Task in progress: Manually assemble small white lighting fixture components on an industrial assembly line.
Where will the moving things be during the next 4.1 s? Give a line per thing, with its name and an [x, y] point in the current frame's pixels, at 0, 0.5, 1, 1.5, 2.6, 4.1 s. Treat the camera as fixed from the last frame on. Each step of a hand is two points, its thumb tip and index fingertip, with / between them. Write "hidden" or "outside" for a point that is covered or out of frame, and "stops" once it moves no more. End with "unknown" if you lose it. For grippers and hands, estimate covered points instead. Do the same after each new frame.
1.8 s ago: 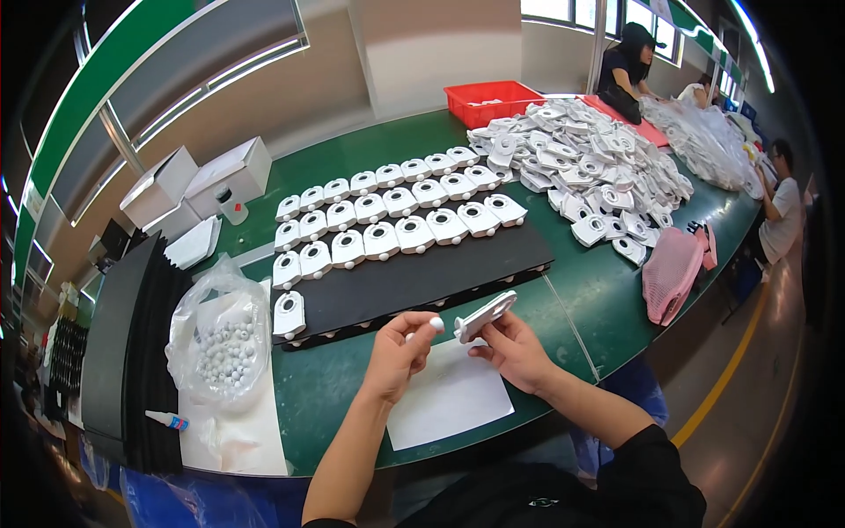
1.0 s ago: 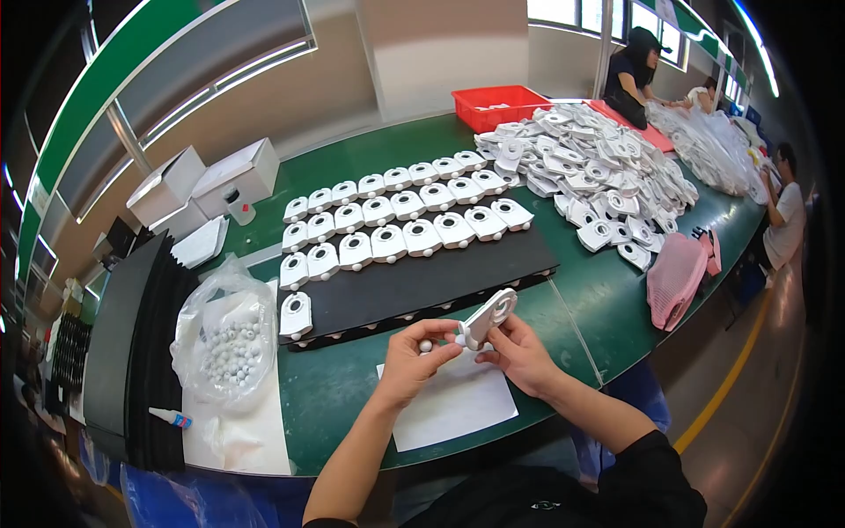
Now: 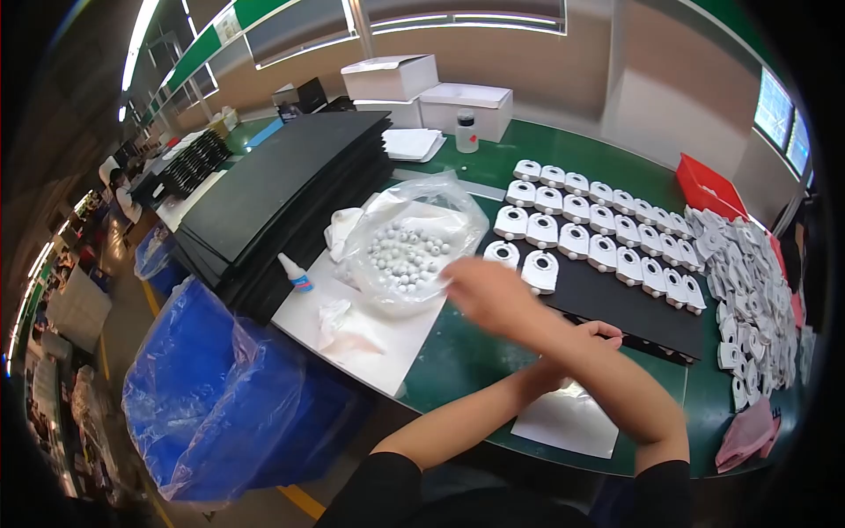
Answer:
crumpled white tissue: [346, 330] [348, 324] [657, 353] [608, 367] [653, 390] [613, 479]
left hand: [619, 341]/[618, 337] [616, 332]/[615, 325] [603, 324]/[604, 322] [603, 322]/[604, 321] [649, 399]/[654, 381] [573, 489]/[577, 481]
right hand: [460, 295]/[458, 284] [386, 306]/[400, 309] [667, 377]/[662, 367] [610, 403]/[597, 392] [674, 393]/[672, 385] [625, 456]/[621, 460]

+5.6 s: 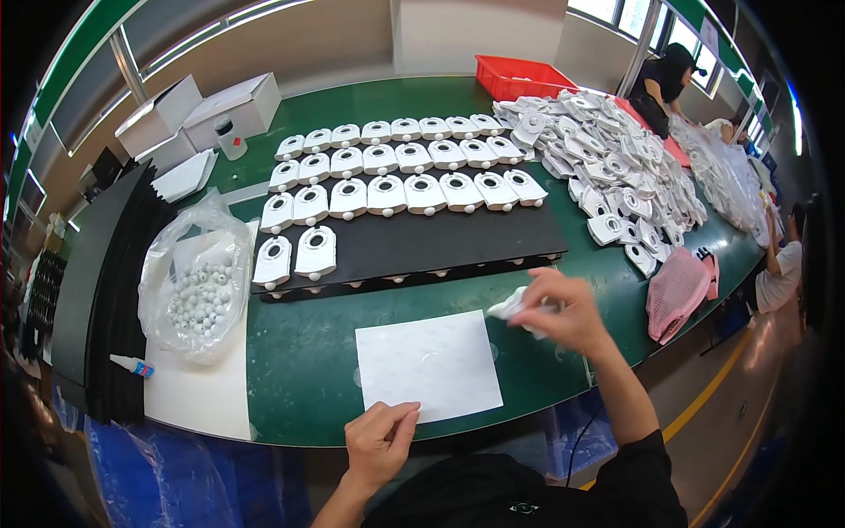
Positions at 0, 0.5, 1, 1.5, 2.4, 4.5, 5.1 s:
crumpled white tissue: [519, 309] [495, 304] [478, 330] [510, 319] [493, 350] hidden hidden
left hand: [413, 413]/[416, 406] [415, 415]/[416, 409] [414, 414]/[416, 406] [415, 412]/[415, 402] [445, 422]/[429, 395] [317, 277]/[303, 258] [362, 290]/[362, 266]
right hand: [522, 319]/[532, 315] [465, 352]/[451, 346] [476, 357]/[472, 347] [470, 353]/[467, 346] [497, 355]/[509, 334] [643, 190]/[653, 197] [606, 214]/[616, 216]

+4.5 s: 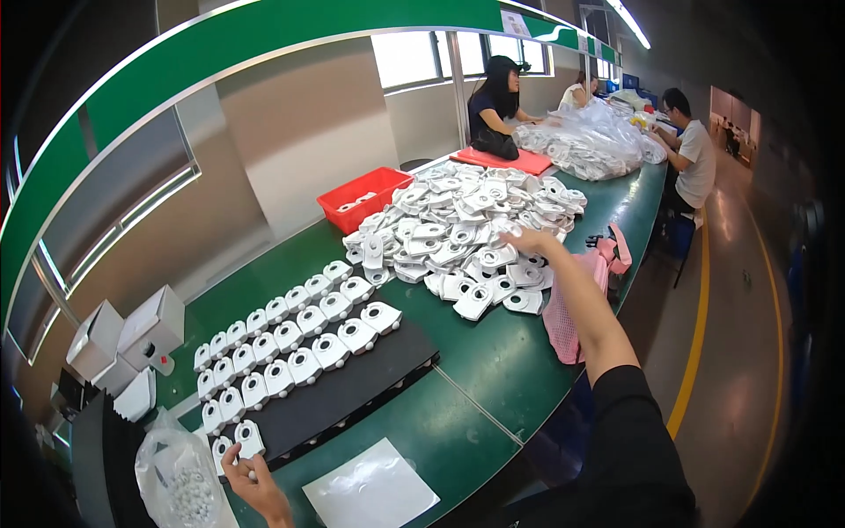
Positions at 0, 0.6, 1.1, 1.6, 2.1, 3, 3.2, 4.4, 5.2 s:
white plastic housing with round hole: hidden [502, 341] [512, 350] [402, 443] [378, 467] [393, 437] [391, 434] [287, 416] [276, 423]
small white ball cap: hidden hidden hidden [308, 451] [306, 448] [334, 455] [350, 464] [296, 438] [284, 441]
left hand: [261, 455]/[245, 444] [291, 456]/[285, 438] [321, 454]/[329, 443] [305, 449]/[314, 438] [307, 450]/[314, 444] [339, 461]/[337, 442] [357, 467]/[354, 458] [265, 503]/[273, 509] outside
right hand: [513, 229]/[532, 224] [483, 280]/[496, 273] [527, 374]/[530, 359] [411, 448]/[406, 441] [386, 470]/[381, 464] [393, 445]/[381, 439] [395, 442]/[381, 433] [292, 409]/[292, 394] [390, 375]/[380, 362]

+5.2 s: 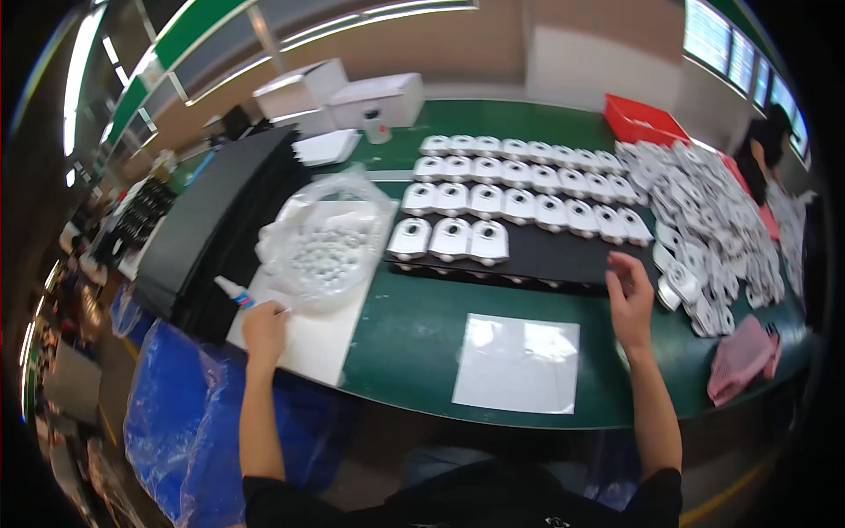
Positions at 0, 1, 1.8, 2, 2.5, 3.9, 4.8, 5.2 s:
white plastic housing with round hole: [681, 281] [681, 281] [681, 281] [681, 281] [669, 362] [529, 353] [584, 313] [556, 259]
crumpled white tissue: [275, 317] [440, 388] [295, 335] stops
small white ball cap: hidden hidden hidden hidden [539, 291] [533, 287] [551, 325] [537, 291]
left hand: [290, 315]/[285, 315] [462, 423]/[478, 409] [290, 285]/[293, 282] [404, 290]/[410, 285] [532, 289]/[537, 290] [524, 288]/[531, 279] [544, 332]/[540, 326] [537, 305]/[529, 309]
right hand: [612, 275]/[613, 258] [602, 277]/[601, 265] [637, 297]/[643, 278] [657, 324]/[669, 308] [672, 369]/[683, 355] [544, 357]/[543, 344] [582, 322]/[575, 307] [570, 274]/[566, 263]

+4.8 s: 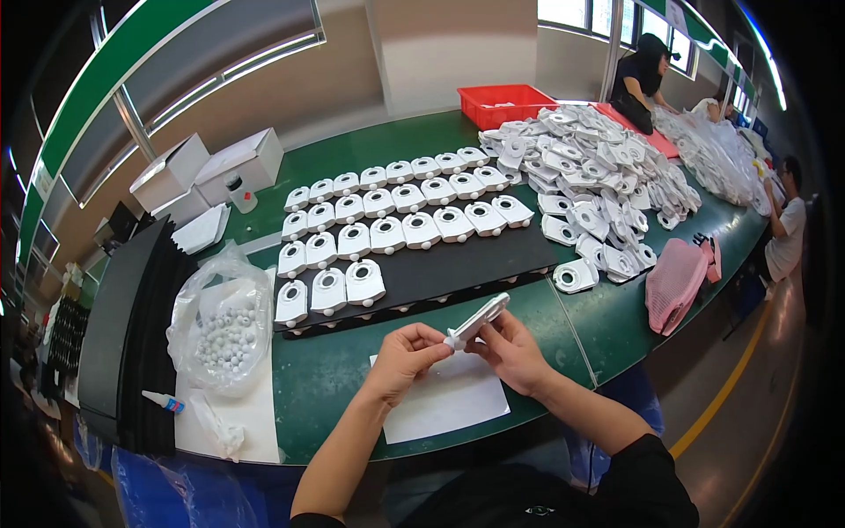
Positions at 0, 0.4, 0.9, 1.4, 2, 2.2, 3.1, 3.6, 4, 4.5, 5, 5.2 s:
white plastic housing with round hole: [478, 321] [428, 280] [403, 273] stops
white plastic housing with round hole: [576, 276] [576, 276] [576, 276] [574, 274] [559, 336] [481, 346] [442, 370] [484, 321] [488, 345] [490, 320] [481, 316] [473, 318]
small white ball cap: [449, 343] [419, 318] [409, 294] stops
small white ball cap: hidden hidden [411, 334] [417, 326] [417, 316] [408, 314] [413, 312] [429, 323] [429, 324] [437, 328] [445, 334] [449, 343]
left hand: [449, 349]/[443, 344] [432, 326]/[427, 332] [415, 330]/[415, 318] [411, 315]/[426, 327] [411, 316]/[420, 317] [403, 314]/[410, 313] [409, 317]/[411, 309] [426, 332]/[430, 314] [430, 328]/[432, 327] [436, 335]/[439, 317] [444, 342]/[442, 327] [451, 350]/[445, 325]
right hand: [485, 325]/[474, 313] [454, 286]/[447, 276] [417, 266]/[419, 257] [585, 279]/[576, 258] [572, 341]/[575, 326] [508, 345]/[500, 336] [459, 369]/[454, 358] [487, 334]/[475, 318] [485, 350]/[493, 334] [488, 328]/[493, 314] [481, 325]/[476, 307] [479, 332]/[471, 312]

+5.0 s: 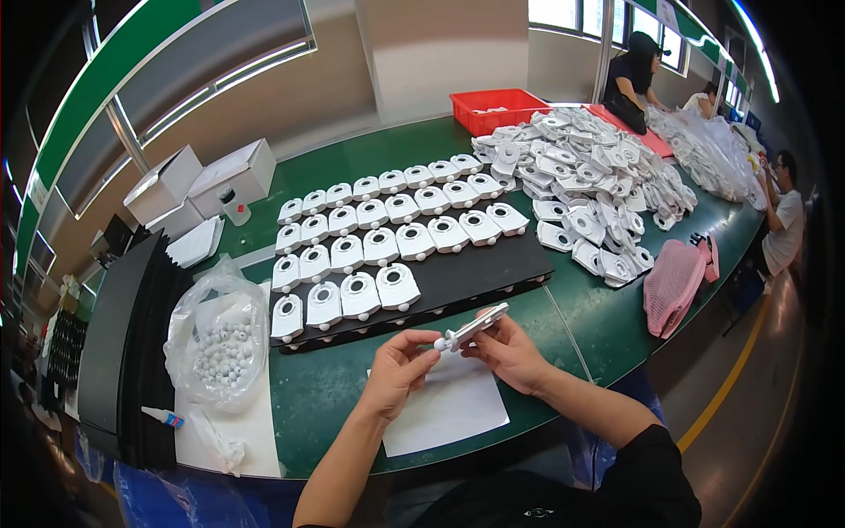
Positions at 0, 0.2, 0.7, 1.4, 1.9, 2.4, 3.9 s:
white plastic housing with round hole: [477, 326] [469, 328] [444, 279] [434, 276] stops
white plastic housing with round hole: hidden hidden hidden hidden [632, 253] [486, 358] [480, 331]
small white ball cap: [441, 345] [445, 353] [452, 307] [442, 297] stops
small white ball cap: hidden hidden hidden [423, 343] [416, 334] [409, 328] [425, 334]
left hand: [440, 354]/[438, 338] [448, 361]/[441, 336] [426, 340]/[419, 322] [423, 351]/[421, 327] [409, 333]/[421, 329] [408, 334]/[410, 317] [423, 339]/[430, 323]
right hand: [478, 335]/[472, 317] [476, 342]/[467, 322] [459, 280]/[457, 264] [581, 247]/[584, 231] [621, 260]/[623, 254] [511, 349]/[503, 339] [482, 341]/[474, 331]

